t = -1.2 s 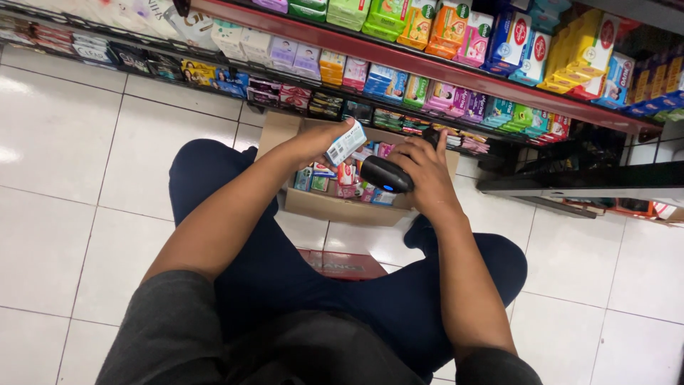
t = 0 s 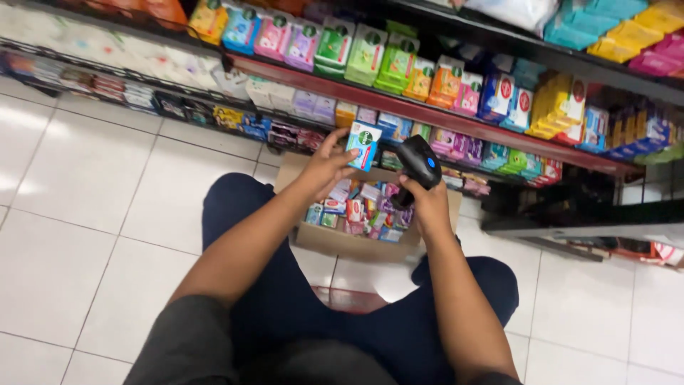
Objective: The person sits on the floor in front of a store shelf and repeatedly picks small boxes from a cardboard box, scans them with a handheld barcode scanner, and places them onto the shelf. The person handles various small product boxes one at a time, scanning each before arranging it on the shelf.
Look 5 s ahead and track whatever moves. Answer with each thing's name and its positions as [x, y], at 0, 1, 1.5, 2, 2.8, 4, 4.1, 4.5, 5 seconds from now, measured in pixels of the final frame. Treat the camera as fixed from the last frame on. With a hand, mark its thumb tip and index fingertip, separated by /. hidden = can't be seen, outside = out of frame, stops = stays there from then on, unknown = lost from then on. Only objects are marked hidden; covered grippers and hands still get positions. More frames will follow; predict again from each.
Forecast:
black handheld barcode scanner: [417, 165] [427, 164] [430, 167] [431, 169] [415, 187] [376, 223] [379, 221] [400, 202] [382, 221]
blue Dettol soap box: [362, 147] [229, 36] [227, 36] [232, 37] hidden hidden hidden hidden hidden
left hand: [356, 155]/[352, 131] [236, 41]/[224, 34] [234, 37]/[220, 24] [238, 37]/[223, 26] [345, 207]/[345, 201] [336, 229]/[336, 229] [338, 217]/[336, 217] [341, 203]/[354, 167] [329, 170]/[352, 174]
right hand: [402, 179]/[407, 165] [413, 176]/[415, 165] [414, 179]/[419, 165] [417, 182]/[418, 170] [404, 200]/[409, 192] [383, 236]/[381, 220] [386, 235]/[385, 215] [396, 218]/[403, 199] [383, 234]/[387, 214]

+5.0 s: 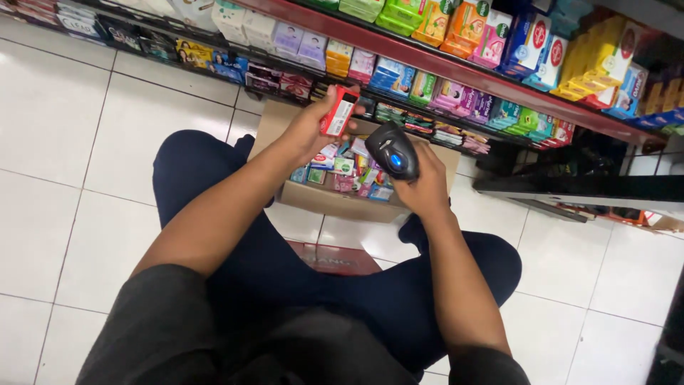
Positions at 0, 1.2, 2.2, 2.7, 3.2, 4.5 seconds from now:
black handheld barcode scanner: [393, 153] [381, 160] [418, 124] [390, 109] [372, 100] [371, 109]
red and white Lifebuoy soap box: [340, 112] [342, 114] [370, 121] [388, 139] [394, 136] [641, 76]
left hand: [329, 86]/[357, 93] [332, 86]/[358, 91] [365, 111]/[371, 110] [386, 130]/[397, 127] [394, 133]/[399, 123] [382, 120]/[379, 119]
right hand: [393, 169]/[400, 144] [382, 176]/[388, 154] [405, 153]/[410, 131] [381, 168]/[402, 125] [393, 162]/[403, 153] [641, 88]/[641, 91]

